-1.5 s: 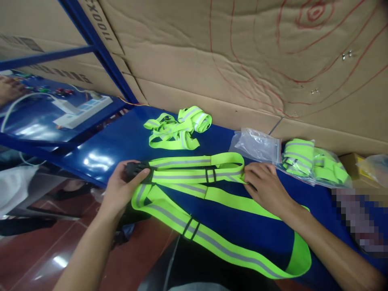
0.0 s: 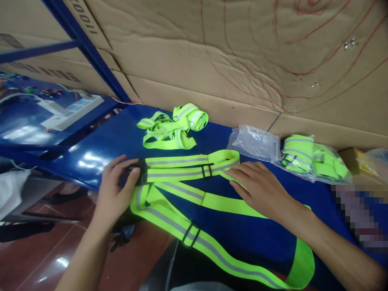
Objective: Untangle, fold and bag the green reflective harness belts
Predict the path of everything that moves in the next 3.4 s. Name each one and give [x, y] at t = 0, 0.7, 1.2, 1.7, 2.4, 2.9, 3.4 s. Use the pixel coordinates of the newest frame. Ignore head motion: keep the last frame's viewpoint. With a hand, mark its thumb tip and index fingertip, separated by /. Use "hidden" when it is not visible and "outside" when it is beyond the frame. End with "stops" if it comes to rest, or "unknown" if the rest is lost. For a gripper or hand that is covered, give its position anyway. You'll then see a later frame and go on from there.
green reflective harness belt with black buckle: [207, 200] [205, 203] [201, 208] [200, 211] [203, 194] [192, 200] [187, 201]
left hand: [138, 170]/[138, 162] [183, 160]/[184, 153] [176, 148]/[176, 150] [175, 149]/[174, 151] [194, 155]/[198, 142] [181, 148]/[180, 147] [172, 143]/[170, 142]
right hand: [231, 181]/[226, 176] [216, 161]/[211, 152] [196, 164]/[195, 150] [200, 164]/[198, 150] [194, 156]/[203, 164] [196, 147]/[196, 161] [192, 153]/[194, 164]

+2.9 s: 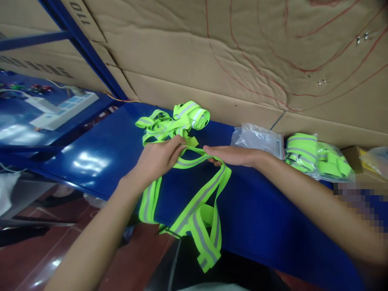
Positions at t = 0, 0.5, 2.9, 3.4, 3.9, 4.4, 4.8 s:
green reflective harness belt with black buckle: [197, 202] [193, 203] [274, 189] [286, 149] [275, 157] [271, 165] [264, 173]
left hand: [184, 148]/[182, 147] [176, 143]/[173, 142] unknown

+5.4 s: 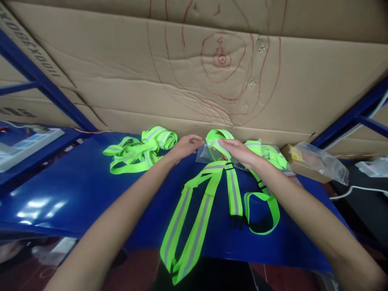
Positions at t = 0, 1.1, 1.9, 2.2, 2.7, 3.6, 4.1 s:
green reflective harness belt with black buckle: [217, 171] [209, 186] [185, 167] [181, 172] [173, 178] [174, 178] [171, 183]
left hand: [206, 141]/[204, 143] [190, 133]/[188, 129] [174, 125]/[173, 120] [163, 129]/[160, 121] unknown
right hand: [216, 140]/[215, 151] [217, 147]/[209, 146] [170, 236]/[156, 230] [190, 231]/[181, 207] [192, 185]/[185, 173] [191, 172]/[180, 167] [192, 172]/[181, 166]

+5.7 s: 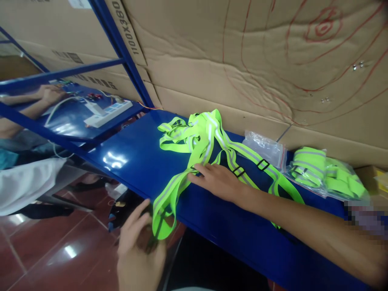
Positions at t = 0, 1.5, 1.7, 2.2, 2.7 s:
green reflective harness belt with black buckle: [203, 158] [216, 165] [217, 165] [216, 165] [219, 169]
left hand: [157, 226]/[152, 211] [213, 221]/[241, 219] [218, 213]/[241, 197] [225, 204]/[238, 183] [235, 207]/[247, 188]
right hand: [202, 177]/[192, 177] [273, 228]/[258, 218] [270, 222]/[257, 203] [272, 214]/[254, 192] [258, 218]/[241, 202]

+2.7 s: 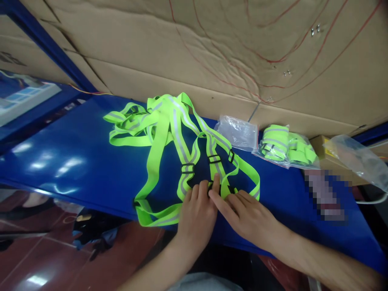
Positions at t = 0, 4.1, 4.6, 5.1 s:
green reflective harness belt with black buckle: [187, 160] [193, 158] [197, 166] [198, 170]
left hand: [210, 196]/[219, 175] [131, 197]/[135, 186] [157, 223]/[178, 209] [194, 247]/[187, 216]
right hand: [230, 204]/[212, 192] [248, 125]/[257, 126] [234, 128]/[236, 122] [235, 133]/[225, 122]

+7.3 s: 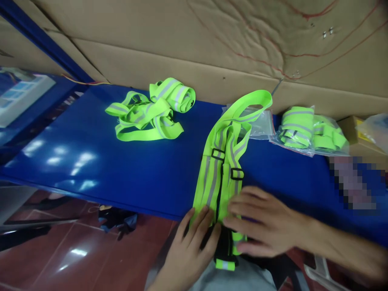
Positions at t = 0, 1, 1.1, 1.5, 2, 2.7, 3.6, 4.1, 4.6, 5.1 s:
green reflective harness belt with black buckle: [223, 166] [218, 161] [218, 162] [217, 166] [210, 163] [209, 163] [213, 166] [213, 168] [215, 170] [214, 171]
left hand: [208, 238]/[219, 226] [193, 232]/[201, 215] [191, 233]/[199, 215] [190, 241]/[199, 243] [188, 237]/[194, 217] [188, 241]/[193, 220] [207, 237]/[202, 222] [207, 246]/[201, 225] [211, 217]/[202, 213] [212, 239]/[208, 218]
right hand: [232, 232]/[220, 215] [224, 209]/[230, 210] [225, 212]/[230, 215] [228, 214]/[216, 195] [214, 187]/[211, 167] [224, 244]/[211, 212] [225, 227]/[216, 214] [221, 241]/[218, 217] [235, 212]/[229, 203] [235, 235]/[228, 212]

